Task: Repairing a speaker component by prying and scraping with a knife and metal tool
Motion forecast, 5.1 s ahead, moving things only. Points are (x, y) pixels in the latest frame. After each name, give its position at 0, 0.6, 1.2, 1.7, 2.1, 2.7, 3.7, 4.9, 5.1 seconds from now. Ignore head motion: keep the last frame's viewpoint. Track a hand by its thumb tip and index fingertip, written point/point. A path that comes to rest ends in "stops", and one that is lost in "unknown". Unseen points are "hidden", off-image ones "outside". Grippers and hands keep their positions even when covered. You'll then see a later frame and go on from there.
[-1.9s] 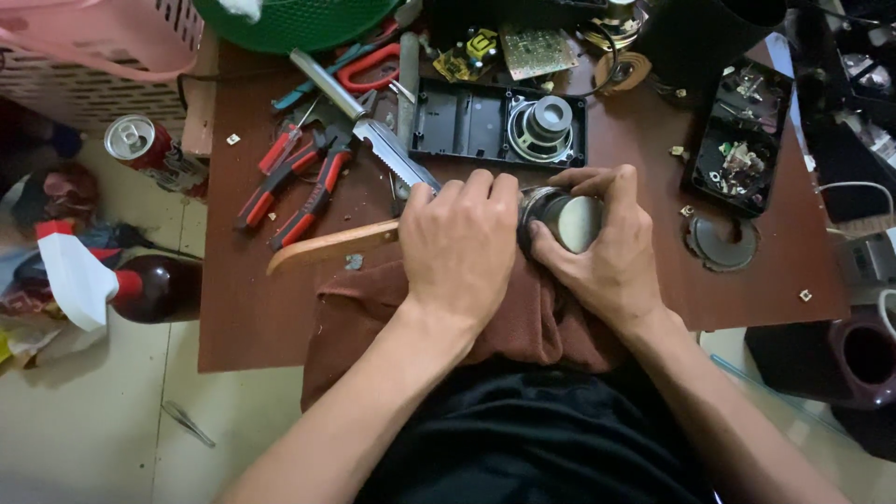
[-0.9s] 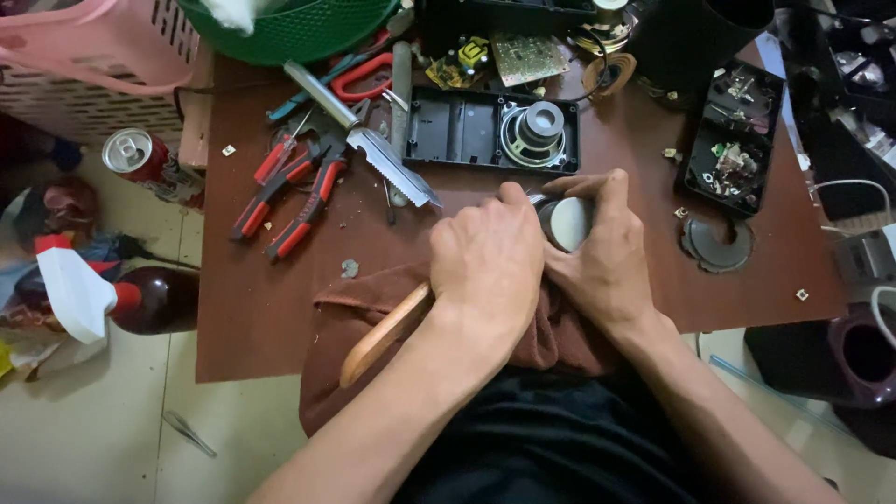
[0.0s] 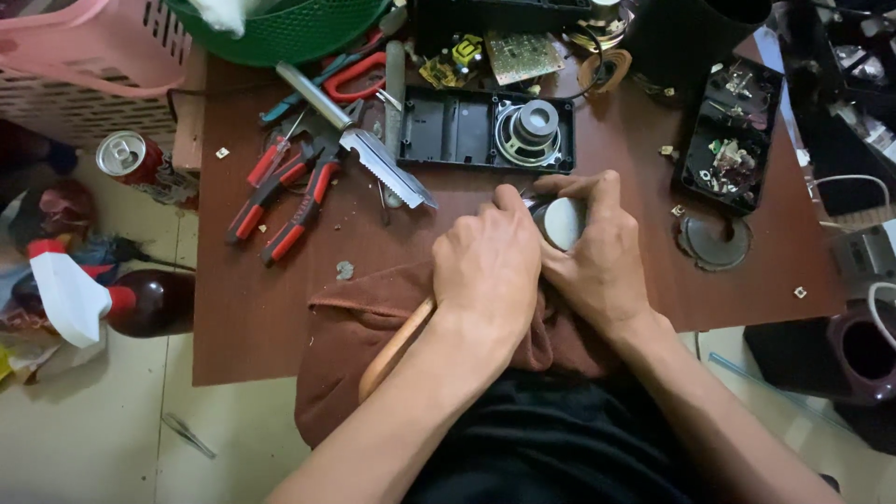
wooden-handled knife: (421, 312) (417, 312) (424, 313) (378, 314) (376, 353) (391, 294) (382, 299) (381, 301) (381, 289)
left hand: (508, 220)/(503, 220) (505, 219)/(503, 219) (509, 219)/(507, 217) (507, 219)/(494, 218) (511, 226)/(494, 221) (504, 217)/(497, 217) (492, 220)/(489, 206) (488, 225)/(487, 217) (488, 222)/(489, 206)

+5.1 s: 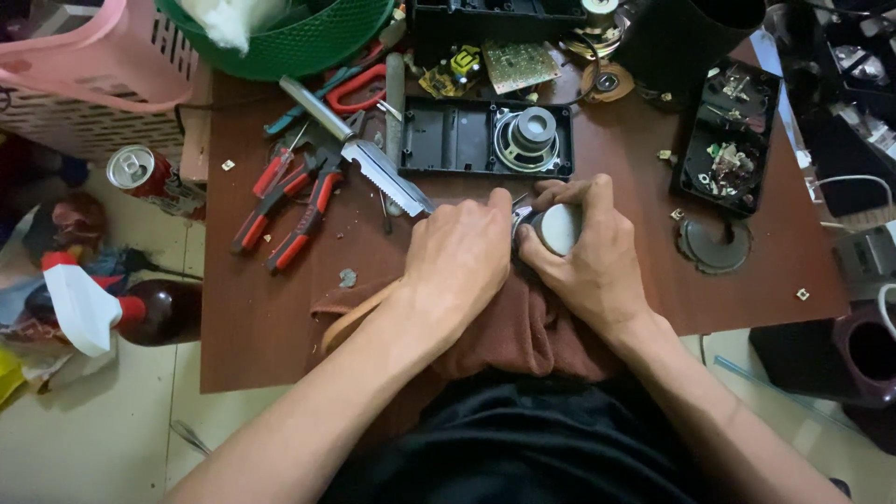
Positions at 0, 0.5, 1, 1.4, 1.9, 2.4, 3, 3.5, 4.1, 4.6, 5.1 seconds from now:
wooden-handled knife: (384, 295) (378, 292) (382, 273) (370, 286) (374, 261) (371, 258) (384, 271) (342, 289) (365, 191) (374, 182) (370, 190)
left hand: (488, 228)/(490, 212) (484, 225)/(490, 216) (487, 224)/(494, 222) (485, 217)/(491, 221) (487, 216)/(494, 218) (484, 213)/(492, 214) (492, 214)/(495, 216) (477, 226)/(480, 215) (480, 219)/(480, 228) (484, 213)/(485, 222) (484, 215)/(483, 220)
right hand: (522, 226)/(563, 203) (520, 227)/(563, 202) (522, 228)/(561, 202) (521, 228)/(562, 203) (521, 228)/(560, 203) (521, 231)/(562, 204) (520, 231)/(559, 206) (520, 235)/(557, 204) (507, 248)/(539, 210) stops

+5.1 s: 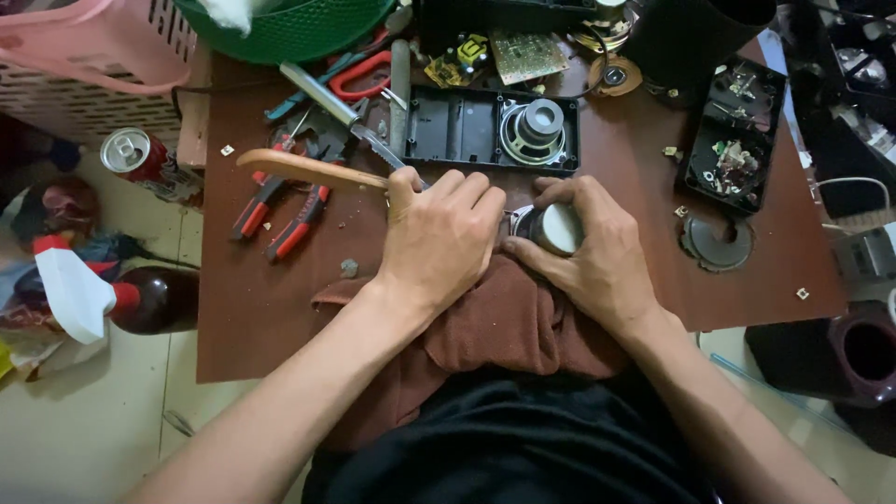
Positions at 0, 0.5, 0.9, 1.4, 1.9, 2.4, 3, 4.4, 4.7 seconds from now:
wooden-handled knife: (372, 181) (378, 179) (400, 165) (382, 193) (394, 177) (392, 182) (370, 195) (397, 197) (390, 187)
small speaker driver with round silver magnet cap: (552, 228) (550, 227) (554, 226) (551, 227) (554, 227) (552, 229) (549, 226) (572, 224) (571, 220)
left hand: (488, 208)/(487, 213) (487, 213)/(490, 215) (507, 219)/(508, 220) (493, 217)/(495, 217) (506, 213)/(511, 212) (504, 215)/(505, 212) (494, 219)/(491, 220) (526, 191)/(532, 192) (511, 194)/(517, 198)
right hand: (510, 243)/(541, 207) (506, 245)/(539, 207) (514, 241)/(542, 208) (510, 244)/(541, 209) (517, 241)/(542, 207) (516, 241)/(541, 207) (512, 251)/(541, 204) (536, 241)/(580, 198) (536, 233)/(581, 190)

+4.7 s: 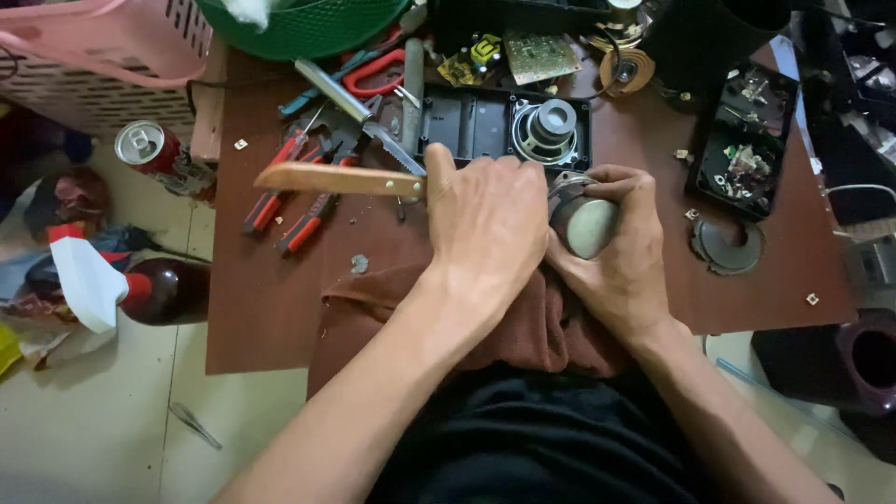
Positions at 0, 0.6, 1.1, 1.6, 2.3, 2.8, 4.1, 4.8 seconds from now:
wooden-handled knife: (402, 185) (396, 166) (406, 135) (398, 168) (397, 182) (389, 181) (380, 198) (401, 189)
small speaker driver with round silver magnet cap: (582, 220) (567, 221) (563, 227) (562, 227) (561, 230) (560, 230) (562, 228) (583, 217)
left hand: (523, 193)/(528, 198) (515, 183)/(517, 192) (511, 188)/(510, 201) (515, 192)/(511, 205) (511, 200)/(511, 208) (501, 202)/(501, 210) (496, 191)/(501, 191) (532, 180)/(533, 188)
right hand: (546, 232)/(593, 190) (529, 239)/(574, 192) (527, 246)/(567, 199) (526, 246)/(565, 198) (530, 252)/(561, 201) (528, 252)/(562, 203) (527, 247)/(560, 199) (549, 228)/(600, 180)

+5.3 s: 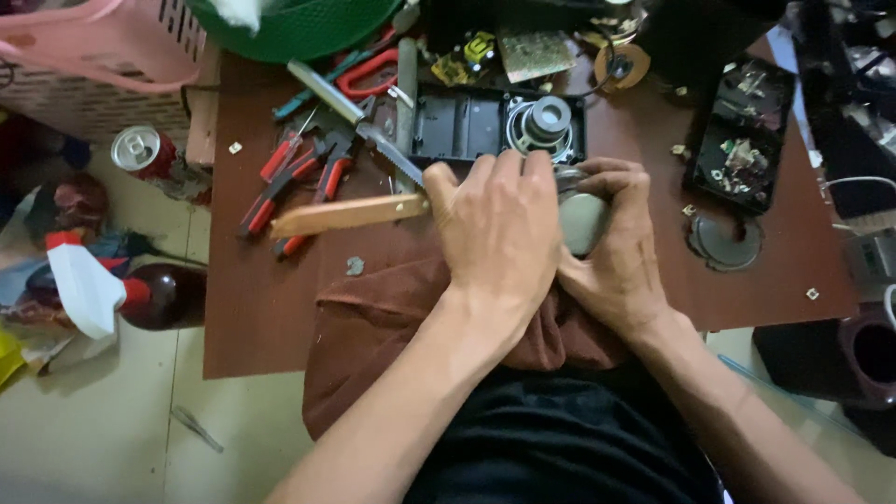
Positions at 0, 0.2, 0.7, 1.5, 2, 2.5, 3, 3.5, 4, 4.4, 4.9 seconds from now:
wooden-handled knife: (407, 206) (405, 212) (406, 213) (407, 212) (385, 189) (368, 194) (358, 190) (372, 173) (377, 175) (395, 163) (400, 163)
small speaker driver with round silver magnet cap: (580, 216) (581, 218) (578, 217) (577, 219) (572, 213) (556, 213) (556, 207) (552, 216) stops
left hand: (533, 179)/(540, 182) (526, 181)/(530, 181) (528, 182)/(533, 185) (529, 183)/(532, 187) (506, 175)/(516, 179) (505, 186)/(497, 194) (505, 183)/(489, 194) (489, 198)/(488, 210) (489, 211)/(492, 218) (499, 208)/(502, 214) (501, 216)/(502, 223)
right hand: (552, 232)/(589, 185) (546, 234)/(586, 188) (540, 235)/(580, 192) (546, 229)/(580, 193) (541, 227)/(584, 185) (529, 230)/(549, 181) (525, 229)/(562, 179) (528, 236)/(542, 183) stops

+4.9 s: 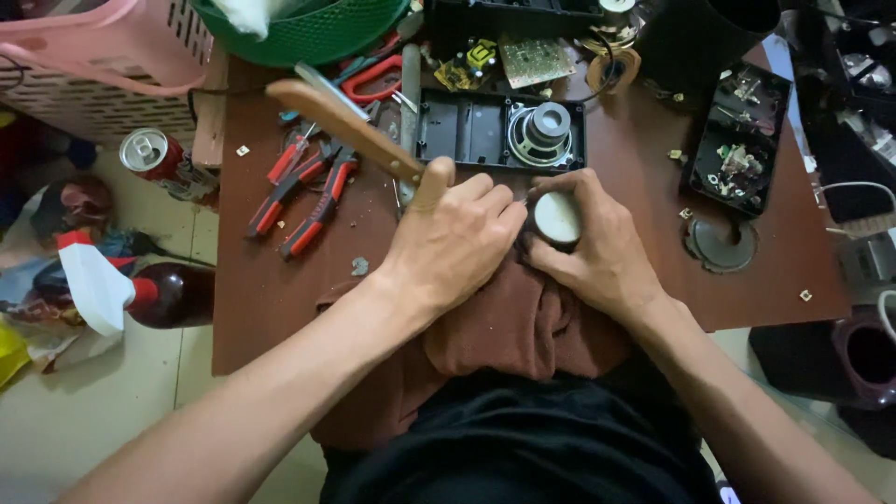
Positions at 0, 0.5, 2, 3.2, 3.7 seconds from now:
wooden-handled knife: (403, 165) (394, 175) (384, 191) (373, 221) (376, 221)
right hand: (526, 242)/(541, 191) (528, 242)/(539, 190) (529, 237)/(544, 189) (521, 233)/(543, 185) (523, 217)/(520, 194)

